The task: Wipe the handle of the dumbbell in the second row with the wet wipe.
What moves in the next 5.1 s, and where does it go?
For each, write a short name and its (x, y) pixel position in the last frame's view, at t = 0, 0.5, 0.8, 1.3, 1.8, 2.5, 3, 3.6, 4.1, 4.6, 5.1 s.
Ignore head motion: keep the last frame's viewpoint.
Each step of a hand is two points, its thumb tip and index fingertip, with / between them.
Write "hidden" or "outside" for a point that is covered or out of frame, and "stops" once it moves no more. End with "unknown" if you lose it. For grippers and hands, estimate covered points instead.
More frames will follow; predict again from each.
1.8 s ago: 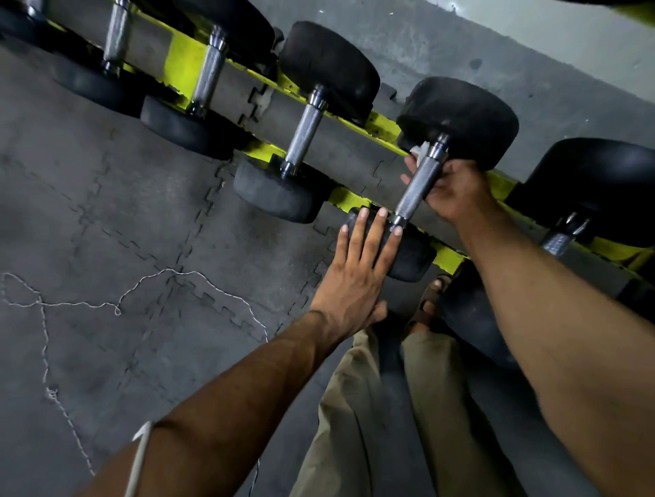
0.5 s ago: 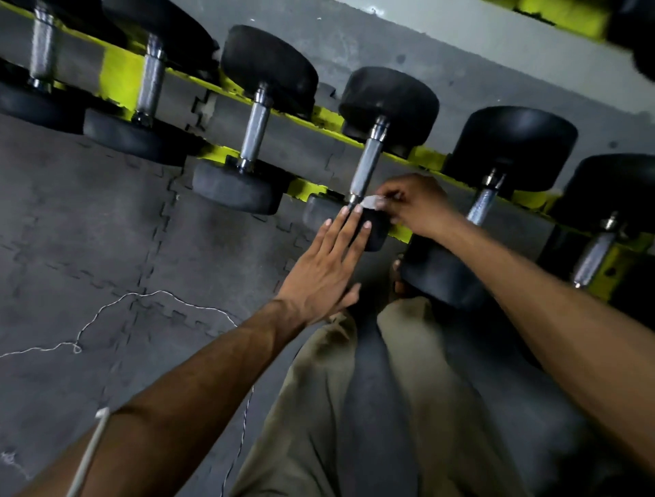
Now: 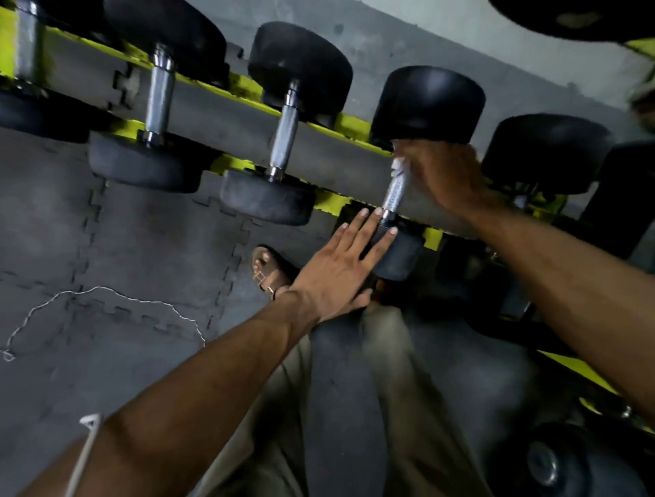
small white wet wipe: (398, 164) (384, 217) (406, 208) (401, 152) (412, 161) (389, 174) (381, 216) (383, 216) (401, 210) (395, 154) (413, 169)
left hand: (368, 292)/(387, 226) (395, 305)/(387, 223) (401, 304)/(389, 221) (400, 307)/(389, 224) (395, 306)/(387, 222) (395, 302)/(388, 221) (395, 301)/(391, 222) (389, 305)/(397, 226) (383, 304)/(396, 225) stops
right hand: (415, 162)/(404, 155) (395, 219)/(394, 215) (401, 219)/(398, 216) (416, 164)/(404, 153) (413, 168)/(417, 163) (401, 177)/(404, 177) (386, 212)/(392, 215) (390, 209)/(393, 210) (402, 214)/(402, 213) (414, 167)/(399, 152) (414, 175)/(417, 177)

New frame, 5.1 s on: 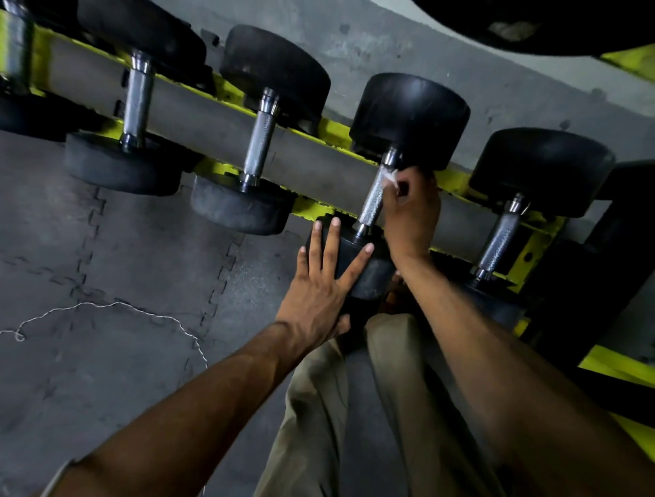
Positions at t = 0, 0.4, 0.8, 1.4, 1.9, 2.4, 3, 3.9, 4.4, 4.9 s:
small white wet wipe: (390, 178) (369, 189) (377, 173) (366, 188) (368, 179) (365, 210) (365, 223) (407, 161) (379, 213) (381, 179)
left hand: (349, 315)/(363, 240) (353, 320)/(362, 239) (354, 313)/(365, 234) (352, 314)/(366, 238) (350, 317)/(365, 236) (350, 318)/(364, 237) (359, 316)/(364, 242) (365, 318)/(363, 239) stops
right hand: (390, 184)/(394, 187) (378, 189)/(369, 182) (381, 174)/(381, 172) (375, 186)/(379, 186) (376, 181)/(380, 173) (368, 200)/(372, 196) (368, 227)/(378, 221) (401, 171)/(403, 163) (378, 214)/(372, 212) (390, 184)/(390, 176)

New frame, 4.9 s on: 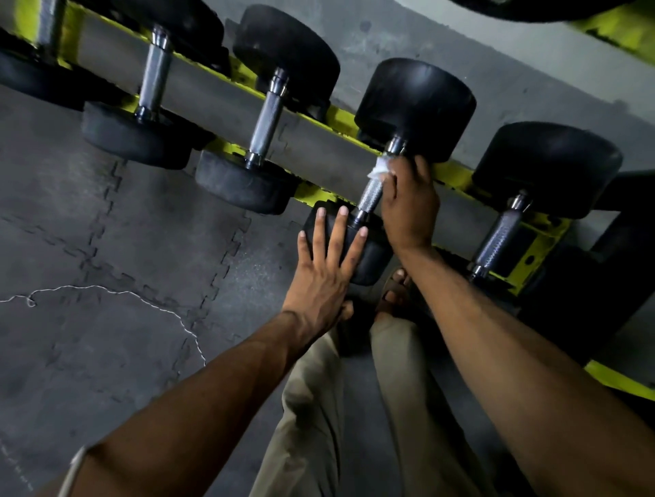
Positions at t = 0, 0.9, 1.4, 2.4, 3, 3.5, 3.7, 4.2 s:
small white wet wipe: (381, 168) (370, 199) (364, 214) (377, 152) (368, 186) (361, 213) (378, 213) (400, 160)
left hand: (356, 305)/(356, 224) (347, 303)/(360, 229) (339, 303)/(352, 231) (335, 305)/(351, 233) (340, 300)/(352, 231) (339, 303)/(352, 230) (343, 301)/(353, 231) (340, 307)/(352, 235)
right hand: (389, 173)/(390, 166) (355, 208)/(360, 216) (374, 216)/(377, 214) (380, 162)/(383, 155) (352, 198)/(357, 203) (369, 213)/(373, 209) (379, 220)/(374, 224) (402, 162)/(402, 162)

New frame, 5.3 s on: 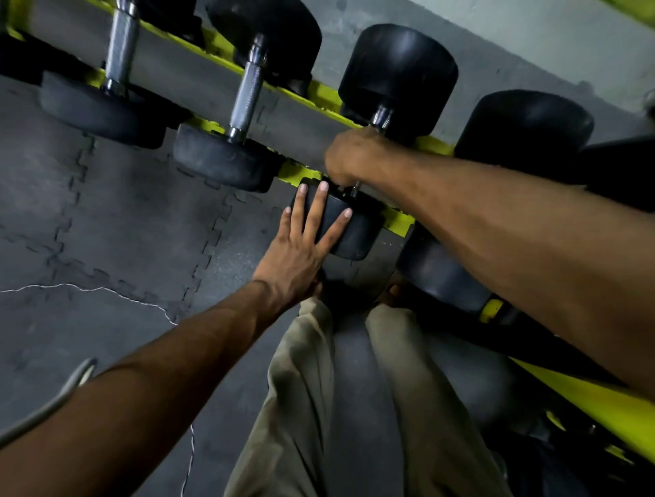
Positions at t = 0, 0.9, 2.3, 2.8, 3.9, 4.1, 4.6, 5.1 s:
small white wet wipe: hidden (383, 133) (467, 238) (477, 171) (473, 193) (461, 222) (466, 243) (461, 244)
left hand: (329, 280)/(341, 203) (329, 276)/(342, 203) (458, 326)/(474, 260) (458, 332)/(468, 262) (457, 319)/(471, 261) (455, 321)/(474, 261) (449, 330)/(470, 261) (455, 322)/(473, 261)
right hand: (343, 174)/(343, 171) (383, 136)/(381, 141) (472, 240)/(478, 236) (492, 188)/(476, 174) (479, 195)/(472, 184) (466, 218)/(474, 214) (478, 232)/(479, 244) (470, 239)/(465, 241)

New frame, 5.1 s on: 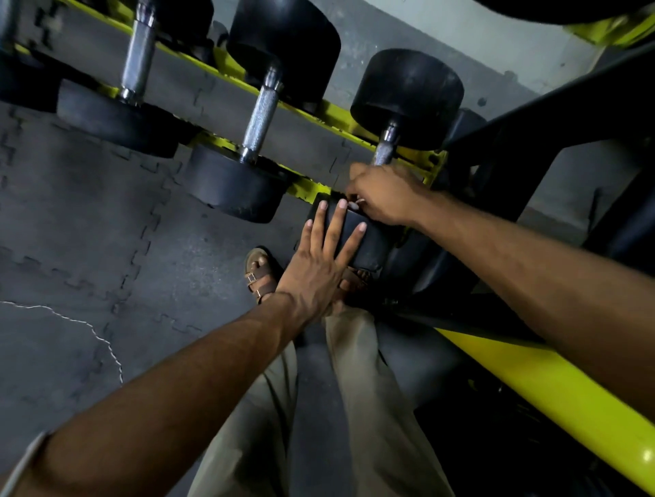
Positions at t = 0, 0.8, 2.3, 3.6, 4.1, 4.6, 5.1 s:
small white wet wipe: (355, 204) (373, 133) (348, 186) (374, 132) (397, 152) (376, 144) (371, 178)
left hand: (353, 282)/(355, 215) (350, 295)/(355, 218) (357, 290)/(354, 217) (352, 293)/(354, 215) (353, 295)/(353, 217) (351, 294)/(356, 216) (354, 288)/(357, 216)
right hand: (362, 199)/(360, 202) (390, 155)/(378, 138) (365, 202)/(354, 197) (393, 144)/(377, 142) (391, 153)/(385, 165) (382, 152)/(375, 136) (360, 198)/(361, 202)

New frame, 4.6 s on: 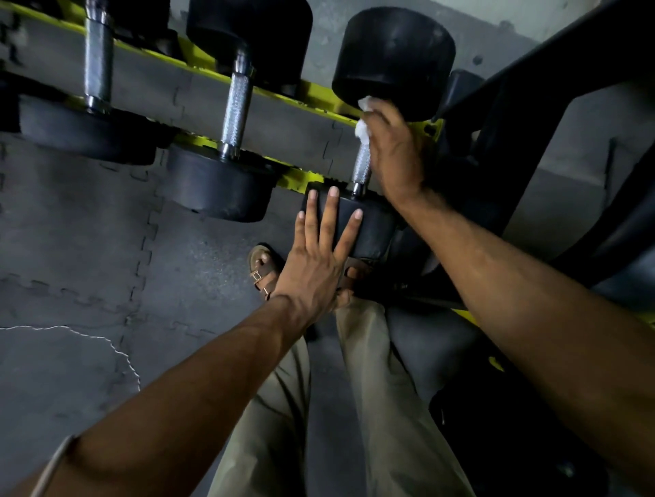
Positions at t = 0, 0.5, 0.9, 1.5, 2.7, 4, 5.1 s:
small white wet wipe: (363, 123) (363, 160) (362, 188) (367, 116) (351, 174) (368, 173) hidden
right hand: (371, 131)/(362, 114) (353, 185)/(355, 189) (372, 191)/(369, 186) (381, 125)/(368, 120) (361, 166)/(352, 171) (360, 182)/(373, 185) (358, 168)/(360, 171)

